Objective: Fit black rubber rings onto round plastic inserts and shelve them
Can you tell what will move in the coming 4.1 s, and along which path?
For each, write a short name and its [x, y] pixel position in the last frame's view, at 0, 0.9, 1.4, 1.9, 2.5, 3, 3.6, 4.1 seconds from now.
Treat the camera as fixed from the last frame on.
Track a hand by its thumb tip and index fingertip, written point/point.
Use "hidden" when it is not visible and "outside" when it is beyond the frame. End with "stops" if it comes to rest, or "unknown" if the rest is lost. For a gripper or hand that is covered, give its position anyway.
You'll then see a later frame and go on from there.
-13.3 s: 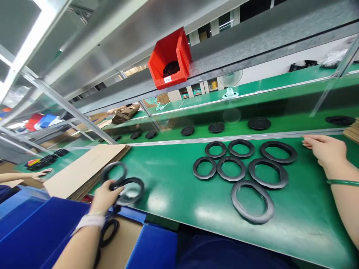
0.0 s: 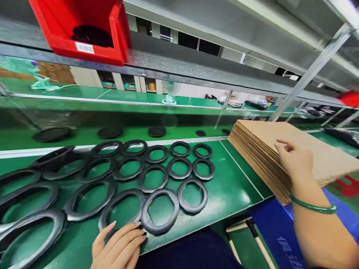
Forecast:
black rubber ring: [180, 149] [180, 149] [183, 149] [176, 155] [179, 163] stops
round black plastic insert: [200, 133] [200, 133] [198, 132] [199, 128] [182, 151] [181, 155] [180, 155] [180, 158]
right hand: [277, 146]/[277, 142] [209, 138]/[207, 139] [197, 133]/[196, 133] [198, 128]/[199, 130] [183, 155]/[181, 157] [183, 158]/[182, 163] [184, 158]/[183, 163] [181, 162]/[181, 164]

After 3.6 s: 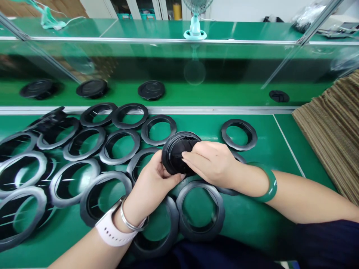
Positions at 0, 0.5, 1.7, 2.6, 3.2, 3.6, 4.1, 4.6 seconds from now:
black rubber ring: [182, 154] [183, 155] [182, 156] [183, 156] [182, 161] [178, 162] [178, 162] [179, 141]
round black plastic insert: [182, 155] [184, 155] [182, 156] [183, 156] [182, 163] [177, 164] [179, 164] [178, 141]
left hand: [187, 173]/[177, 154] [188, 174]/[177, 159] [187, 175]/[176, 152] [188, 176]/[172, 153] [182, 169]/[173, 151] [174, 163]/[169, 150] [175, 163]/[167, 151] [152, 153]/[152, 144]
right hand: [193, 157]/[191, 161] [189, 158]/[189, 159] [189, 159]/[182, 154] [196, 139]/[192, 124] [188, 150]/[189, 145] [182, 163]/[184, 145] [181, 165]/[184, 146] [199, 138]/[197, 133]

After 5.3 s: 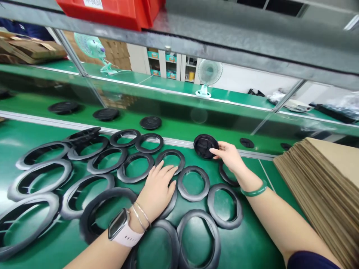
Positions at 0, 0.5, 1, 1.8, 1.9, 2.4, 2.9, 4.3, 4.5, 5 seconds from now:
black rubber ring: [206, 146] [203, 136] stops
round black plastic insert: [206, 146] [203, 135] stops
black rubber ring: [170, 161] [170, 161] [176, 165] [189, 187] [187, 186] [185, 186] [187, 186] [189, 183] [189, 186] [189, 189]
round black plastic insert: [247, 143] [247, 143] [242, 142] [209, 175] [205, 179] [197, 185] [195, 185] [198, 182] [196, 185] [196, 188]
left hand: [174, 179]/[179, 167] [174, 178]/[178, 168] [165, 163]/[168, 164] [186, 205]/[184, 188] [187, 207]/[185, 187] [190, 207]/[182, 180] [191, 206]/[183, 181] [193, 203]/[179, 180] [195, 209]/[180, 178] [190, 199]/[182, 181]
right hand: [210, 147]/[210, 144] [228, 137]/[225, 131] [244, 141]/[243, 140] [204, 173]/[203, 172] [202, 177]/[199, 177] [199, 190]/[195, 194] [197, 189]/[194, 193] [203, 173]/[201, 161] [199, 174]/[198, 171] [196, 178]/[197, 175]

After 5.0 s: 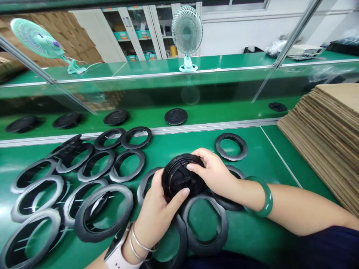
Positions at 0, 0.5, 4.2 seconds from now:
black rubber ring: [183, 177] [181, 175] [205, 109]
round black plastic insert: [183, 178] [181, 177] [205, 108]
left hand: [184, 187]/[173, 171] [175, 178]/[170, 170] unknown
right hand: [188, 165]/[189, 161] [184, 180]/[184, 161] [247, 148]/[235, 146]

